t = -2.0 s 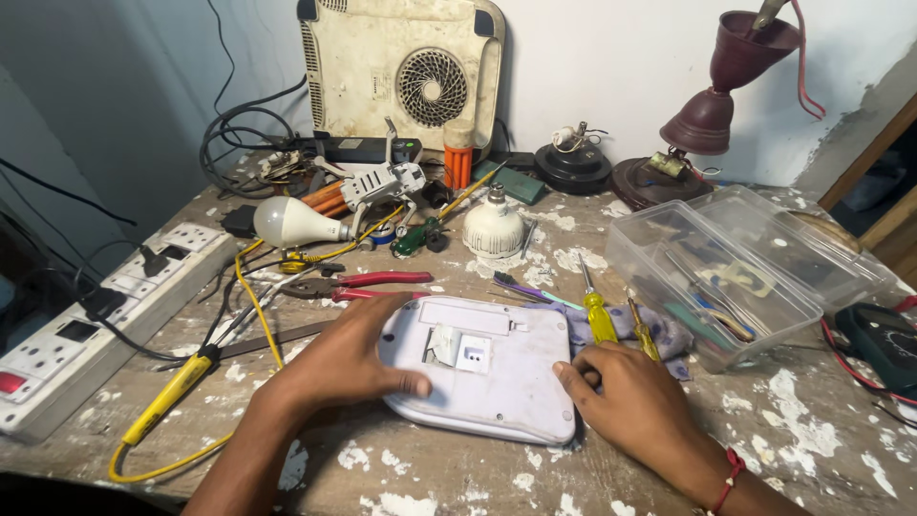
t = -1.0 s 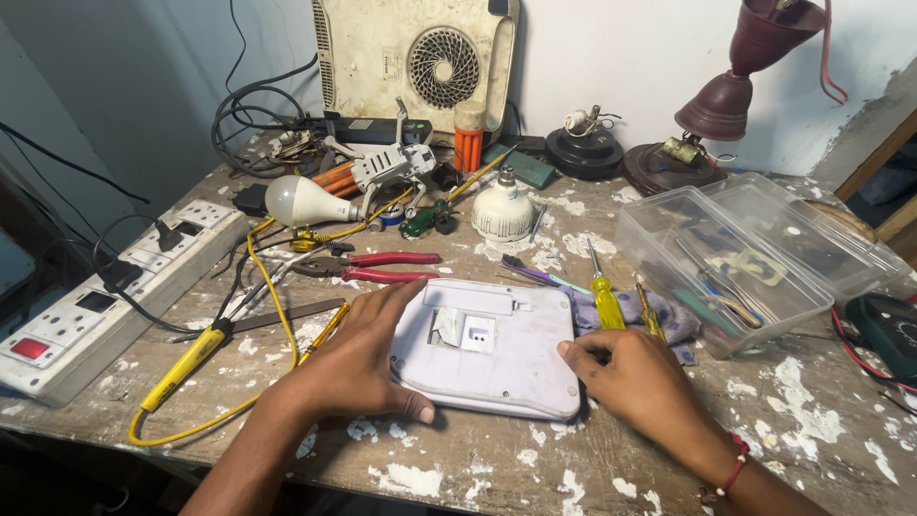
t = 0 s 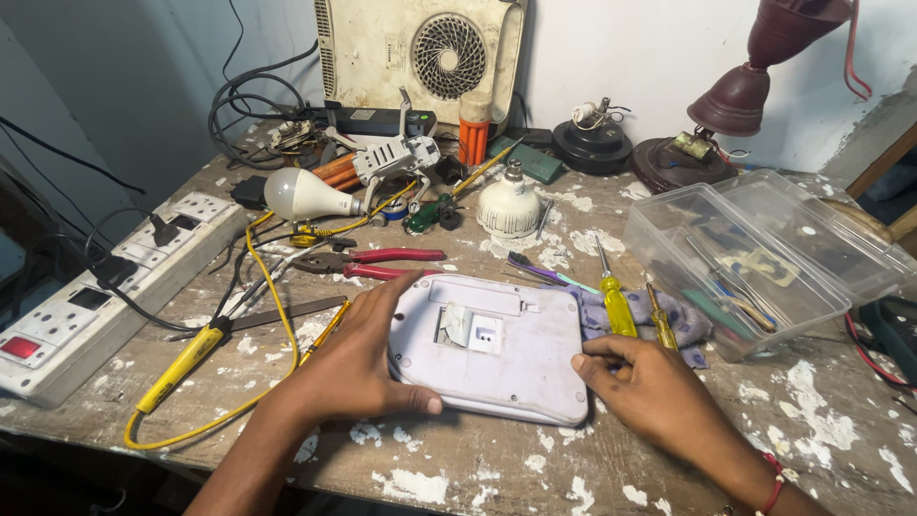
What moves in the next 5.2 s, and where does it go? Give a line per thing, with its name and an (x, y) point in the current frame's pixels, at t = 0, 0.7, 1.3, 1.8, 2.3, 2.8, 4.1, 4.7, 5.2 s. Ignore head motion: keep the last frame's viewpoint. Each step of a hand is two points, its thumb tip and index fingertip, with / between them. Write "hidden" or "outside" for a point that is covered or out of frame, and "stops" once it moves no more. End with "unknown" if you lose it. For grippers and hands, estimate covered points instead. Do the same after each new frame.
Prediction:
white digital kitchen scale: (489, 347) (476, 364) (464, 364) (446, 378) (431, 382) (437, 374) (451, 369) (467, 356) (488, 337)
left hand: (439, 417)/(418, 272) (373, 341)/(379, 303) (362, 340)/(374, 308) (340, 359)/(351, 330) (327, 362)/(340, 334) (332, 356)/(348, 326) (353, 338)/(363, 312) (368, 311)/(387, 308) (397, 312)/(405, 282)
right hand: (576, 365)/(586, 357) (563, 367)/(567, 352) (558, 355)/(551, 351) (520, 348)/(512, 354) (499, 349)/(481, 350) (486, 346)/(470, 335) (498, 350)/(483, 334) (521, 338)/(505, 323) (528, 331)/(521, 297)

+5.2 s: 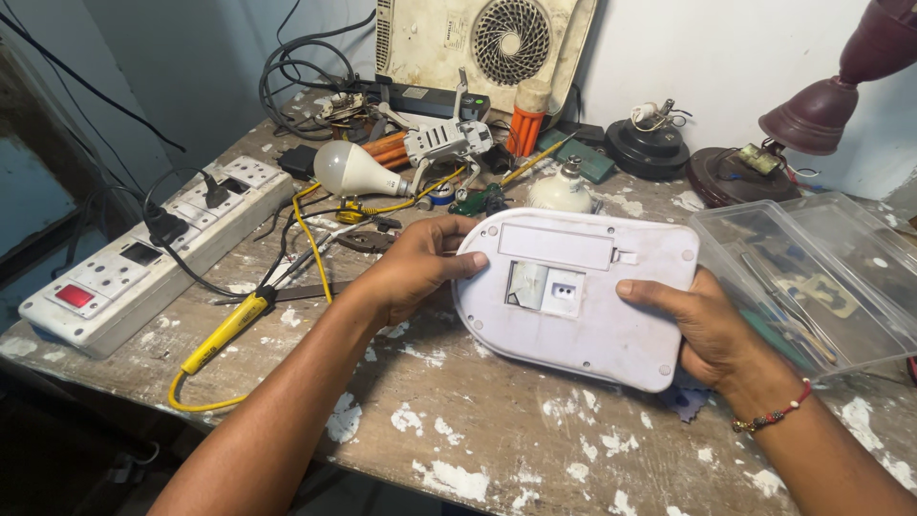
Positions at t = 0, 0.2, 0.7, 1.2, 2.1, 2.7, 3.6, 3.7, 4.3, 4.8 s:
white digital kitchen scale: (576, 297) (583, 288) (585, 284) (586, 305) (575, 332) (574, 331) (585, 271) (582, 265) (523, 232) (503, 256)
left hand: (485, 261)/(491, 234) (490, 261)/(495, 230) (481, 278)/(484, 238) (473, 309)/(480, 273) (449, 318)/(467, 300) (464, 317)/(469, 304) (485, 265)/(490, 215) (484, 256)/(487, 206) (440, 199)/(437, 176) (435, 221)/(439, 205)
right hand: (625, 292)/(611, 261) (628, 294)/(625, 258) (625, 323)/(627, 253) (629, 355)/(626, 270) (623, 377)/(611, 308) (630, 361)/(609, 311) (630, 312)/(634, 245) (629, 301)/(635, 248) (581, 219)/(565, 211) (565, 242)/(546, 235)

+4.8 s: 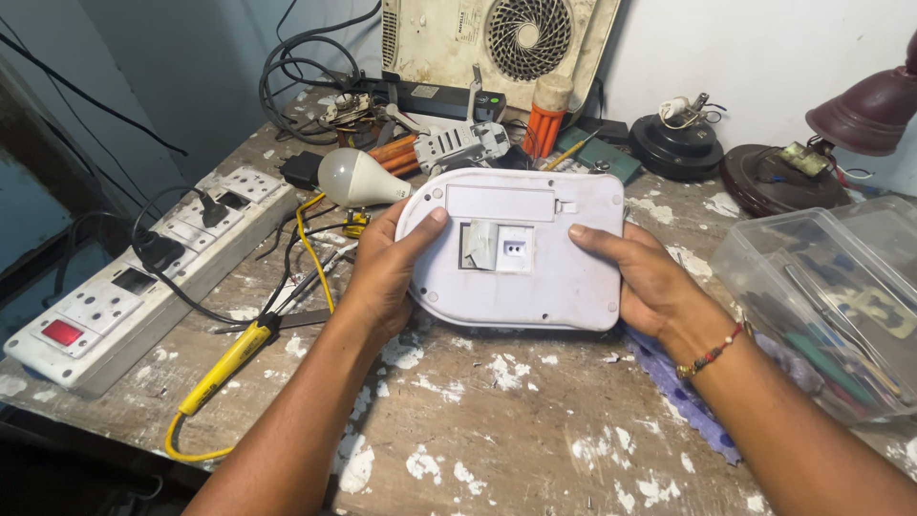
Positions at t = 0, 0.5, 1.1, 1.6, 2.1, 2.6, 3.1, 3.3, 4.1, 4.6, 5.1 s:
white digital kitchen scale: (513, 249) (523, 255) (503, 250) (491, 258) (492, 259) (499, 271) (506, 266) (506, 264) (500, 283) stops
left hand: (442, 215)/(447, 197) (465, 244)/(449, 193) (440, 238)/(435, 212) (435, 242)/(412, 218) (444, 245)/(422, 216) (447, 258)/(417, 214) (447, 251)/(428, 215) (448, 259)/(430, 211) (367, 259)/(353, 232) (402, 333)/(389, 318) (398, 326)/(378, 324)
right hand: (577, 235)/(557, 227) (590, 248)/(575, 222) (567, 230)/(539, 236) (549, 255)/(531, 256) (545, 254)/(533, 250) (549, 261)/(535, 254) (549, 252)/(565, 233) (551, 253)/(577, 222) (513, 265)/(514, 238) (494, 315)/(490, 288) (659, 260)/(661, 241)

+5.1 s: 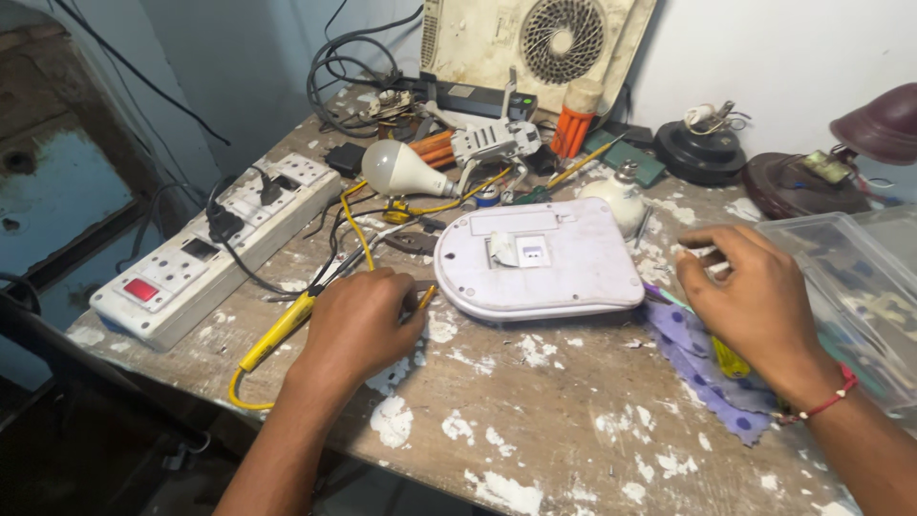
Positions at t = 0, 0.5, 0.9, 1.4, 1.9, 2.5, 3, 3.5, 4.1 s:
metal tweezers: hidden hidden hidden (688, 265) (508, 304) (566, 327) (551, 330) (547, 336) (885, 418)
left hand: (419, 315)/(399, 312) (416, 278)/(409, 263) (463, 262)/(446, 254) (483, 260)/(470, 250) (483, 313)/(486, 277) (521, 361)/(521, 359) (455, 355)/(446, 332) (445, 362)/(436, 339) (649, 446)/(619, 420)
right hand: (683, 261)/(686, 243) (686, 288)/(686, 275) (616, 314)/(615, 303) (677, 269)/(690, 265) (523, 328)/(513, 297) (572, 341)/(553, 318) (548, 342)/(543, 331) (540, 343)/(539, 343) (862, 427)/(850, 413)

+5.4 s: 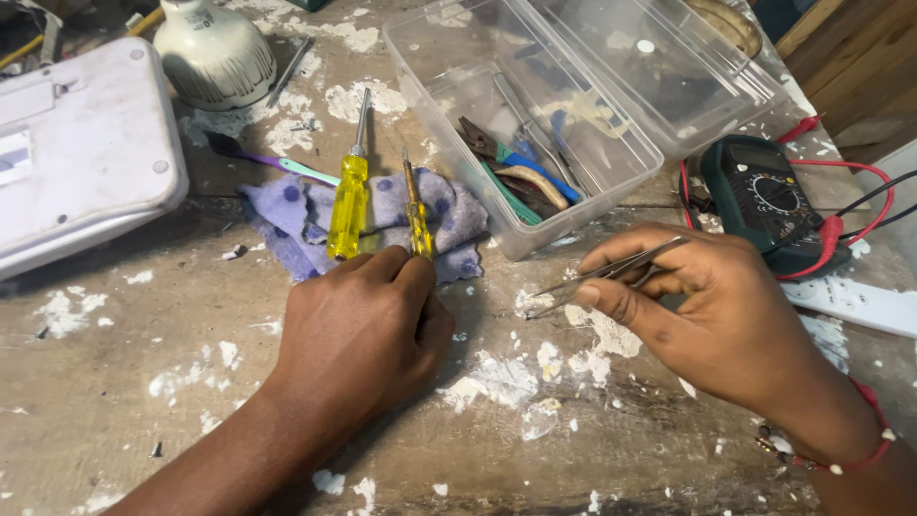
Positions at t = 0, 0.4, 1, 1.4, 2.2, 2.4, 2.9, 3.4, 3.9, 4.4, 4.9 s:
metal tweezers: (608, 275) (599, 248) (372, 260) (247, 240) (191, 253) (236, 247) (495, 248) (577, 240) (576, 224) (561, 232) (564, 229)
tiny metal screw: (42, 333) (42, 333) hidden hidden (30, 341) (79, 339) (407, 328) (527, 320) (549, 304) hidden hidden
left hand: (432, 310)/(410, 304) (437, 299)/(408, 296) (106, 320)/(69, 339) (51, 384)/(28, 336) (52, 381)/(22, 334) (67, 362)/(19, 322) (76, 307)/outside (154, 274)/(127, 256) (168, 257)/(140, 235) (222, 253)/(205, 228) (280, 242)/(258, 219)
right hand: (586, 299)/(585, 275) (575, 279)/(572, 244) (356, 295)/(357, 268) (225, 274)/(221, 251) (183, 270)/(183, 263) (229, 265)/(225, 258) (479, 271)/(475, 252) (569, 259)/(560, 248) (562, 242)/(561, 237) (548, 250)/(547, 238) (551, 246)/(548, 234)

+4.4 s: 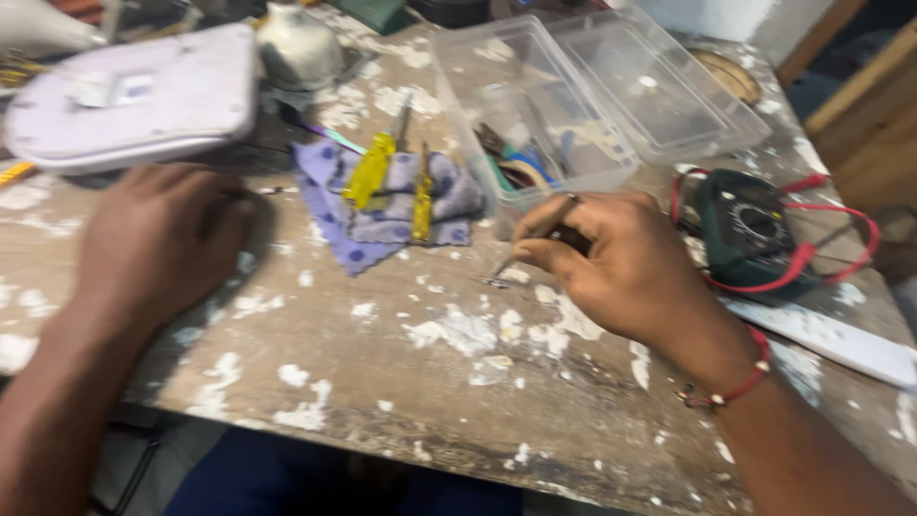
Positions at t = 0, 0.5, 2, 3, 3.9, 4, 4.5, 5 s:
metal tweezers: (533, 238) (538, 237) (328, 253) (260, 278) (596, 259) (592, 258) (577, 264) (566, 263)
tiny metal screw: hidden hidden hidden (210, 327) (523, 291) (528, 291) (529, 297) (525, 300)
left hand: (242, 210)/(236, 188) (291, 210)/(280, 190) (133, 252)/(110, 217) (147, 259)/(128, 223) (392, 280)/(358, 209) (402, 281)/(359, 204) (381, 289)/(336, 219) (408, 282)/(355, 199)
right hand: (518, 252)/(521, 243) (523, 250)/(524, 241) (310, 286)/(303, 269) (254, 295)/(251, 287) (582, 274)/(584, 264) (573, 273)/(575, 261) (553, 277)/(561, 260) (546, 281)/(555, 263)

